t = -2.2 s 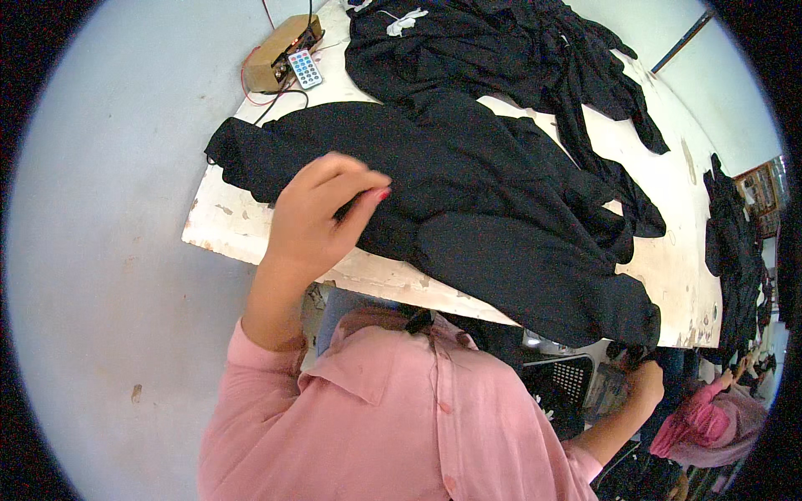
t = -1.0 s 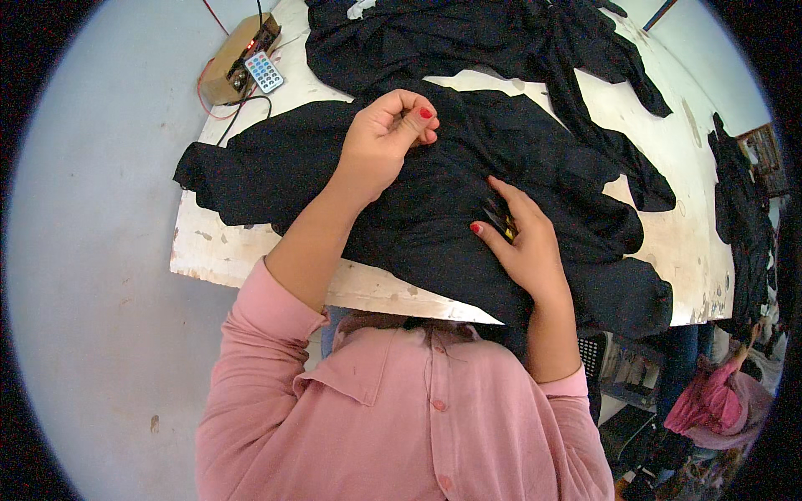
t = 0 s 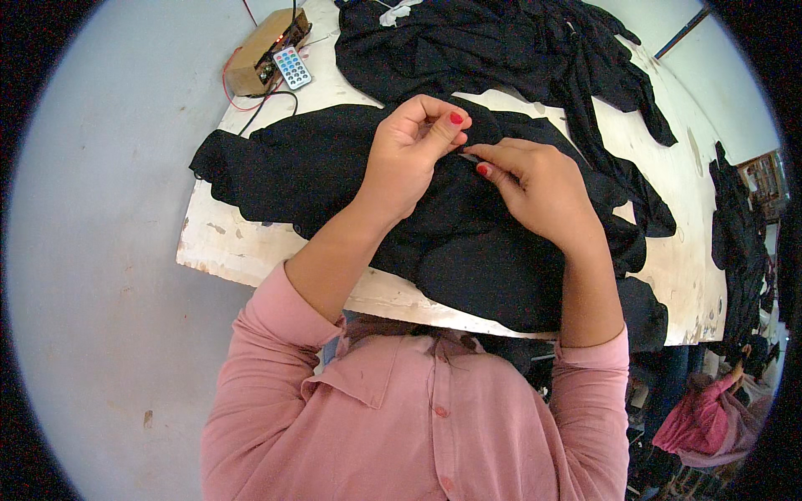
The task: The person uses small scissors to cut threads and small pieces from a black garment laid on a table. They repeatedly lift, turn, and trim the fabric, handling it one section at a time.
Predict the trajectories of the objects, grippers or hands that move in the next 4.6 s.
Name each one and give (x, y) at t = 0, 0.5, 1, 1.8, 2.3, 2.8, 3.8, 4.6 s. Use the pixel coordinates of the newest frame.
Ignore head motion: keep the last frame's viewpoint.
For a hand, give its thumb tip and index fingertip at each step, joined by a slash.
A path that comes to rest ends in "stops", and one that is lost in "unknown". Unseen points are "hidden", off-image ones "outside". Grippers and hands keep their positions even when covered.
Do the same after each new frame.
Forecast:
black shirt: (454, 210) (464, 214) (468, 217) (470, 218) (465, 218) (468, 221) (477, 227) (494, 250)
small yellow-handled thread scissors: (475, 159) (493, 280) (494, 285) (496, 288) (504, 281) (504, 280) (509, 285) (523, 242)
left hand: (455, 112)/(461, 115) (447, 232)/(460, 206) (452, 173)/(457, 173) (428, 228)/(436, 213) (439, 219)/(438, 205) (434, 199)/(433, 197) (355, 209)/(362, 206) (473, 260)/(466, 216)
right hand: (488, 170)/(478, 148) (466, 293)/(485, 255) (468, 292)/(485, 259) (469, 296)/(483, 244) (473, 298)/(505, 224) (473, 299)/(496, 228) (479, 298)/(500, 240) (507, 223)/(495, 218)

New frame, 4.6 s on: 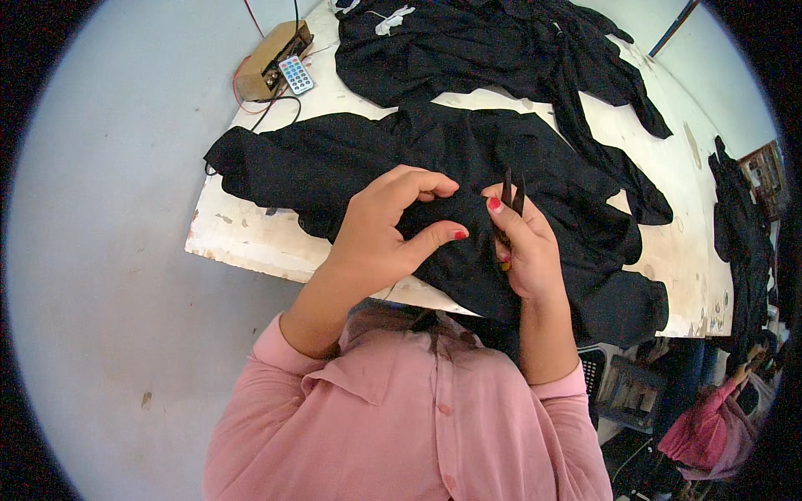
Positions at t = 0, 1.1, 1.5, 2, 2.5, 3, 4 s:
black shirt: (470, 207) (457, 205) (452, 207) (455, 206) (460, 206) (458, 207) (448, 196)
small yellow-handled thread scissors: (509, 215) (479, 189) (464, 194) (479, 260) (490, 247) (481, 225) (454, 216)
left hand: (458, 230)/(449, 187) (420, 151)/(432, 165) (428, 150)/(437, 163) (411, 231)/(417, 215) (440, 248)/(443, 240) (431, 209)/(428, 216) (413, 195)/(414, 200)
right hand: (491, 196)/(481, 195) (482, 202)/(480, 168) (480, 205)/(468, 181) (433, 278)/(449, 247) (452, 256)/(453, 252) (469, 239)/(474, 205) (453, 238)/(456, 207)

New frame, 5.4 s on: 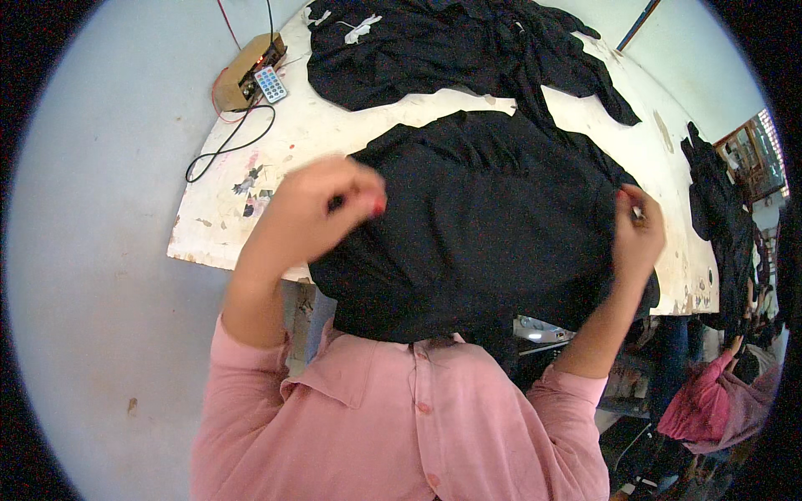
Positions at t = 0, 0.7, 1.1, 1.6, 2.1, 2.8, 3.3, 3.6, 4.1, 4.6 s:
black shirt: (482, 225) (469, 215) (469, 225) (446, 228) (439, 225) (449, 207) (426, 220) (406, 190) (439, 212) (451, 208)
small yellow-handled thread scissors: (637, 218) (596, 227) (525, 226) (544, 233) (558, 232) (541, 250) (542, 199) (484, 174) (498, 169) (518, 158)
left hand: (374, 204)/(375, 192) (272, 119)/(264, 111) (437, 254)/(422, 170) (333, 235)/(318, 180) (344, 249)/(329, 195) (325, 238)/(320, 205) (255, 173)/(261, 169) (306, 50)/(319, 36) (339, 162)/(353, 170) (349, 154)/(370, 148)
right hand: (620, 194)/(627, 188) (584, 211)/(590, 209) (492, 236)/(523, 196) (520, 224)/(537, 203) (543, 220)/(554, 211) (524, 239)/(537, 223) (521, 185)/(528, 180) (435, 165)/(465, 138) (462, 155)/(466, 170) (491, 135)/(484, 142)

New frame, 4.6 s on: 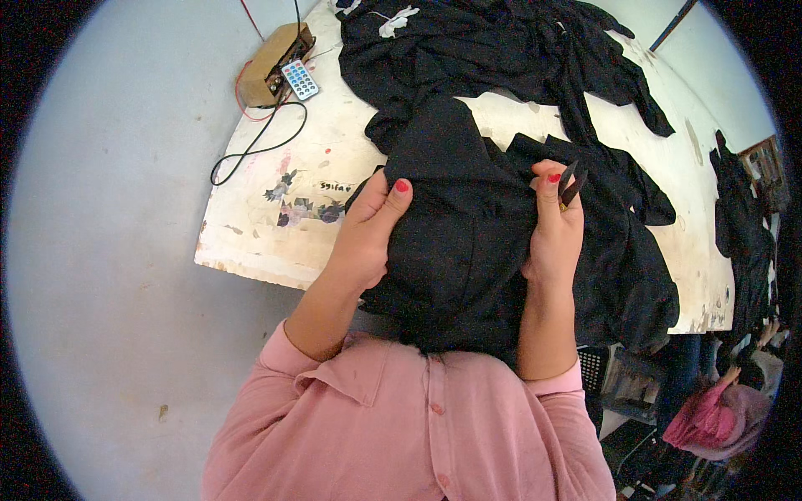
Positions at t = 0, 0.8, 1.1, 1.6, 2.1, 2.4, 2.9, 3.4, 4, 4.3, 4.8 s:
black shirt: (499, 238) (498, 244) (488, 238) (495, 227) (500, 218) (502, 218) (508, 244) (505, 249) (522, 236) (520, 236) (515, 223)
small yellow-handled thread scissors: (568, 190) (560, 209) (500, 231) (489, 250) (482, 254) (481, 251) (528, 218) (521, 204) (491, 267) (487, 263) (487, 247)
left hand: (398, 176)/(417, 165) (378, 171)/(420, 172) (428, 223)/(433, 197) (417, 199)/(430, 188) (425, 205)/(442, 193) (426, 204)/(446, 195) (415, 220)/(391, 210) (454, 254)/(443, 206) (455, 250)/(453, 215) (455, 249)/(452, 217) (377, 208)/(367, 204)
right hand: (544, 166)/(534, 167) (528, 183)/(538, 179) (457, 224)/(466, 224) (495, 269)/(499, 222) (489, 269)/(484, 231) (491, 261)/(489, 232) (490, 213)/(491, 225) (507, 219)/(520, 183) (495, 285)/(499, 249) (503, 279)/(504, 248) (457, 253)/(468, 256)

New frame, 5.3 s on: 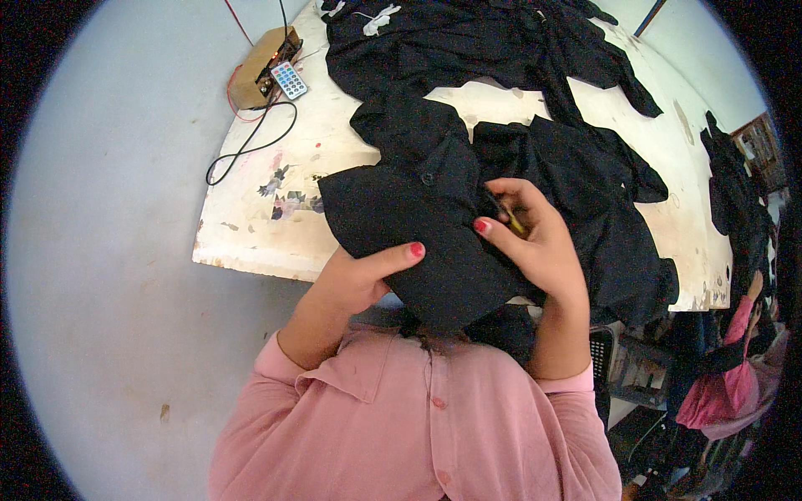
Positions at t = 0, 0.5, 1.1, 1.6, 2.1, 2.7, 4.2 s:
black shirt: (489, 213) (508, 214) (491, 210) (491, 204) (486, 202) (503, 196) (465, 204)
small yellow-handled thread scissors: (508, 215) (512, 268) (520, 223) (525, 282) (507, 225) (476, 229) (510, 232)
left hand: (415, 253)/(424, 211) (384, 214)/(430, 193) (432, 259)/(441, 215) (425, 223)/(425, 207) (428, 236)/(429, 217) (439, 241)/(441, 220) (419, 230)/(421, 194)
right hand: (477, 223)/(490, 195) (502, 256)/(494, 236) (475, 209)/(489, 180) (472, 285)/(476, 287) (500, 244)/(513, 191) (487, 243)/(482, 204) (457, 240)/(460, 228)

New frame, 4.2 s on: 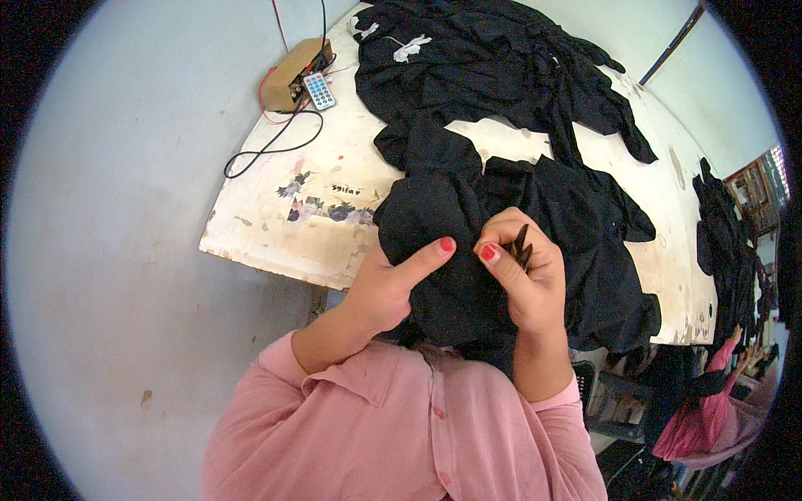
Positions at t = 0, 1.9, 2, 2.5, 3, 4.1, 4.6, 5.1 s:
black shirt: (482, 225) (491, 239) (494, 235) (498, 227) (496, 222) (475, 219) (464, 237) (466, 240)
small yellow-handled thread scissors: (520, 252) (521, 248) (507, 262) (476, 269) (507, 273) (501, 245) (503, 225) (473, 218)
left hand: (439, 244)/(442, 214) (441, 247)/(444, 231) (444, 249)/(449, 234) (444, 253)/(450, 229) (436, 248)/(441, 215) (423, 219)/(426, 203) (434, 234)/(428, 218) (431, 226)/(428, 197)
right hand: (474, 255)/(478, 245) (506, 288)/(515, 221) (509, 278)/(508, 229) (492, 286)/(483, 243) (465, 269)/(483, 233) (460, 235)/(474, 195) (471, 222)/(466, 220) (473, 235)/(479, 186)

